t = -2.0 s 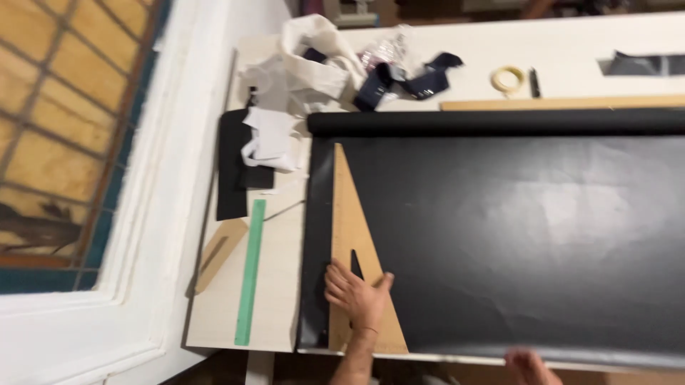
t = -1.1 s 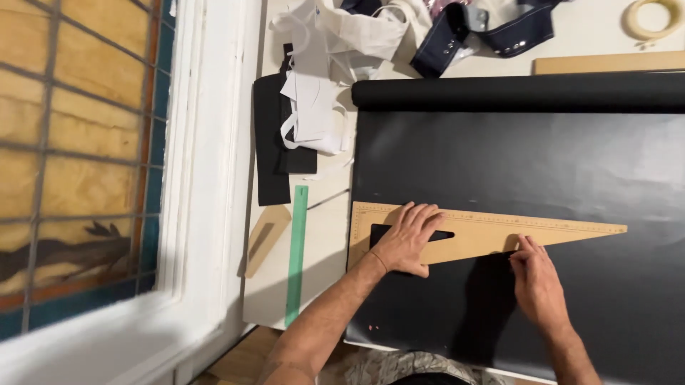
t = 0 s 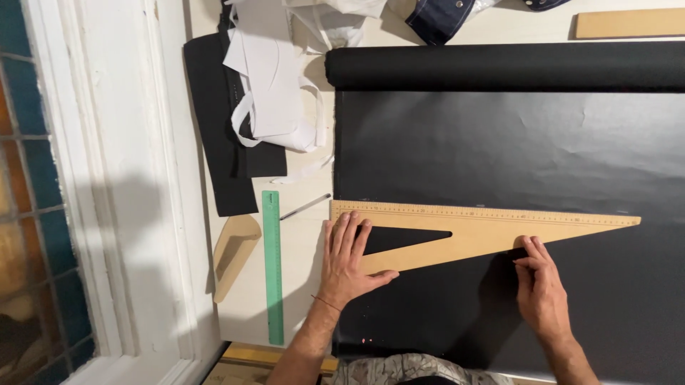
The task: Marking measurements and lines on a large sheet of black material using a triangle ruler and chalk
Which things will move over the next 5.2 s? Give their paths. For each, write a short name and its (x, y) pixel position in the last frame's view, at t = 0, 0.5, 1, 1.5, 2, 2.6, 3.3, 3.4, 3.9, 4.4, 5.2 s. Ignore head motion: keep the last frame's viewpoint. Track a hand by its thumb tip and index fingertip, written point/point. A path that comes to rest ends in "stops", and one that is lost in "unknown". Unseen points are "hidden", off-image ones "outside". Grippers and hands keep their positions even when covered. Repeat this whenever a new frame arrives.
large wooden triangle ruler: (455, 234) (456, 234) (449, 234) (430, 236) (454, 235) (535, 250) (612, 245) (615, 244) (614, 241) (618, 240) (604, 244)
left hand: (399, 271)/(369, 220) (401, 270)/(372, 220) (395, 271)/(366, 220) (392, 270)/(362, 221) (397, 275)/(368, 225) (472, 288)/(447, 239) (542, 286)/(524, 233) (544, 284)/(525, 233) stops
right hand: (518, 269)/(519, 262) (497, 209)/(490, 206) (487, 212)/(484, 211) (415, 205)/(411, 205) (356, 200)/(352, 196) (596, 264)/(588, 258) (673, 263)/(674, 259) outside outside (653, 215)/(647, 213) (589, 216)/(578, 213)

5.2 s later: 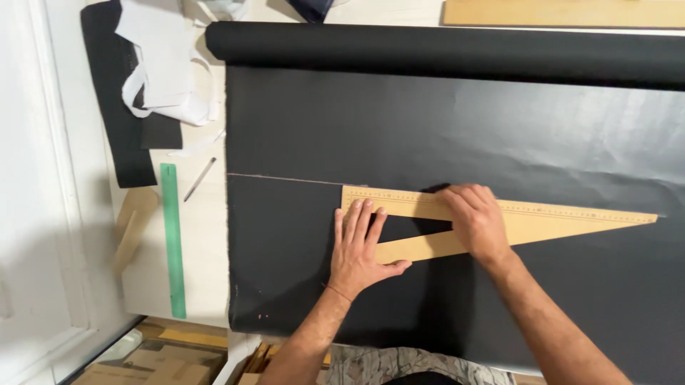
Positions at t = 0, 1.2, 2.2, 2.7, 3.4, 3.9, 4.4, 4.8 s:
large wooden triangle ruler: (455, 226) (529, 235) (617, 246) (619, 241) (631, 239) (630, 242) (626, 242) (635, 251)
small piece of pink chalk: hidden (629, 250) outside outside hidden hidden hidden hidden
left hand: (409, 261)/(385, 208) (468, 275)/(446, 223) (557, 281)/(537, 229) (553, 276)/(538, 224) (557, 276)/(541, 223) (555, 276)/(535, 224) (540, 259)/(519, 228) (535, 286)/(535, 233)
right hand: (449, 199)/(441, 196) (635, 257)/(636, 254) outside outside outside (653, 217)/(644, 212) (449, 200)/(443, 193) (539, 291)/(534, 285)

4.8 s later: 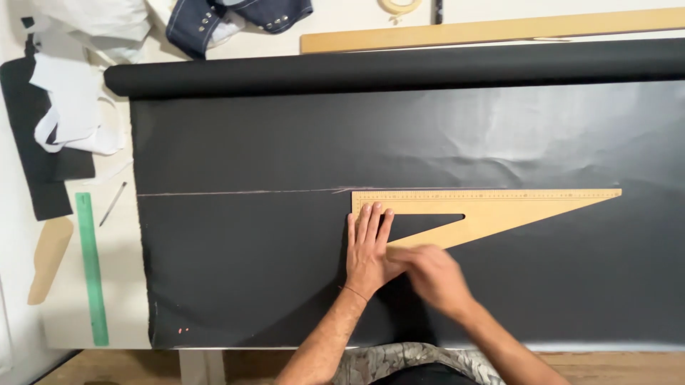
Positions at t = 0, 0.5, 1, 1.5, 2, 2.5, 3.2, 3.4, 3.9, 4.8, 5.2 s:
large wooden triangle ruler: (469, 215) (575, 218) (595, 214) (599, 211) (602, 210) (603, 209) (608, 211) (600, 211) (673, 217) outside outside
small piece of pink chalk: hidden (628, 255) (664, 221) hidden hidden hidden hidden hidden hidden hidden hidden
left hand: (408, 260)/(392, 211) (518, 262)/(491, 214) (545, 255)/(524, 209) (550, 253)/(528, 206) (552, 251)/(527, 205) (544, 252)/(522, 204) (552, 253)/(532, 208) (550, 252)/(532, 207) (613, 258)/(594, 213) (659, 248)/(638, 203) (664, 248)/(643, 201)
right hand: (403, 261)/(395, 255) (639, 263)/(636, 257) (668, 223)/(672, 221) (637, 192)/(633, 188) (628, 192)/(623, 186) (520, 193)/(515, 186) (638, 188)/(624, 184) outside outside outside outside

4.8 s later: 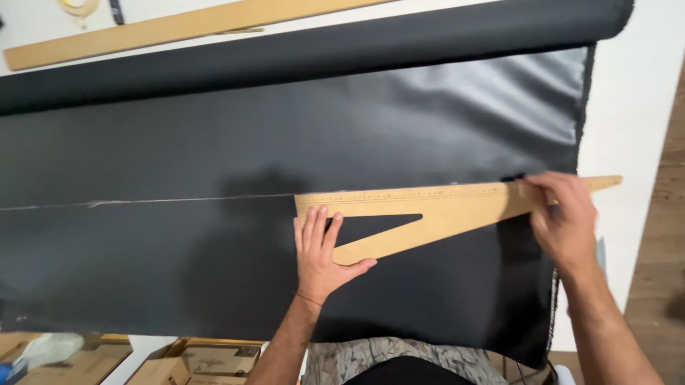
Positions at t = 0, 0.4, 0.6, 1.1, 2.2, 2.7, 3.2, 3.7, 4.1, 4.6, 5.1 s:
large wooden triangle ruler: (426, 215) (429, 215) (426, 215) (426, 215) (407, 232) (285, 221) (213, 224) (217, 221) (219, 220) (213, 221) (198, 224)
small piece of pink chalk: hidden hidden hidden hidden hidden (370, 235) (290, 236) hidden hidden hidden hidden
left hand: (376, 259)/(339, 216) (377, 260)/(342, 214) (376, 260)/(340, 215) (374, 261)/(340, 220) (354, 274)/(321, 235) (247, 266)/(205, 225) (177, 264)/(136, 224) (178, 263)/(140, 223) (178, 260)/(140, 221) (175, 260)/(136, 221) (169, 262)/(129, 224)
right hand: (539, 191)/(530, 180) (477, 187)/(476, 186) (464, 190)/(455, 187) (310, 199)/(304, 192) (590, 253)/(588, 246) (377, 233)/(372, 233) (295, 236)/(291, 237) (321, 209)/(317, 209) (325, 203)/(317, 202) (313, 194)/(302, 190) (205, 209)/(192, 200)

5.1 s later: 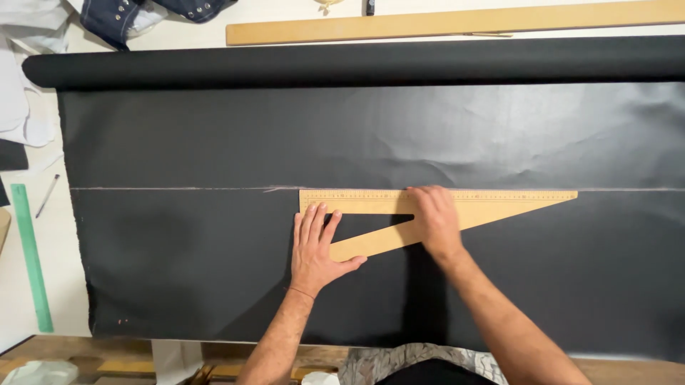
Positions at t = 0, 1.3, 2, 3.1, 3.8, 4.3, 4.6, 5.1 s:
large wooden triangle ruler: (416, 215) (380, 216) (378, 214) (369, 217) (374, 242) (367, 292) (329, 331) (243, 346)
small piece of pink chalk: hidden hidden hidden hidden hidden (411, 300) (370, 344) (276, 376)
left hand: (366, 256)/(340, 211) (328, 258)/(301, 212) (326, 255)/(299, 209) (319, 256)/(291, 211) (322, 296)/(295, 251) (292, 342)/(276, 318) (251, 368)/(237, 349) (187, 367)/(168, 345)
right hand: (417, 201)/(408, 191) (410, 209)/(400, 200) (431, 192)/(421, 186) (307, 196)/(296, 189) (401, 241)/(388, 220) (417, 307)/(416, 300) (377, 348)/(375, 341) (285, 374)/(284, 379)

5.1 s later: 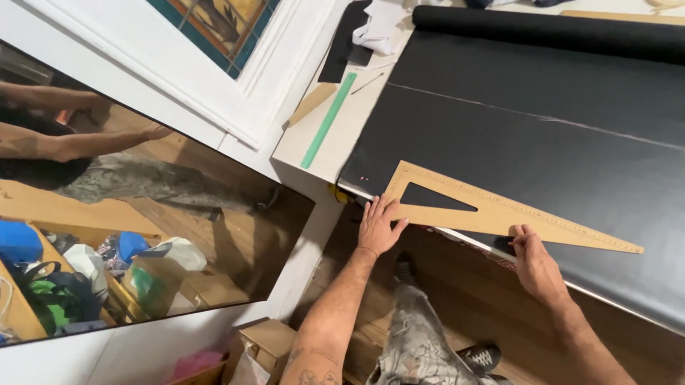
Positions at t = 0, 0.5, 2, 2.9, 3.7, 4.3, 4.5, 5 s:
large wooden triangle ruler: (483, 211) (431, 167) (417, 154) (413, 143) (418, 143) (418, 147) (418, 147) (429, 153)
small piece of pink chalk: (511, 243) (461, 197) (448, 184) (450, 164) (400, 133) (401, 135) (401, 134) (448, 140)
left hand: (406, 220)/(397, 200) (361, 178)/(352, 159) (341, 168)/(336, 159) (377, 156)/(373, 127) (384, 158)/(378, 126) (383, 164)/(378, 130) (383, 165)/(379, 131) (395, 168)/(391, 135)
right hand: (520, 245)/(520, 246) (463, 200)/(469, 197) (452, 188)/(452, 185) (454, 162)/(457, 160) (400, 133)/(403, 132) (400, 134)/(405, 133) (401, 134)/(406, 132) (451, 136)/(452, 139)

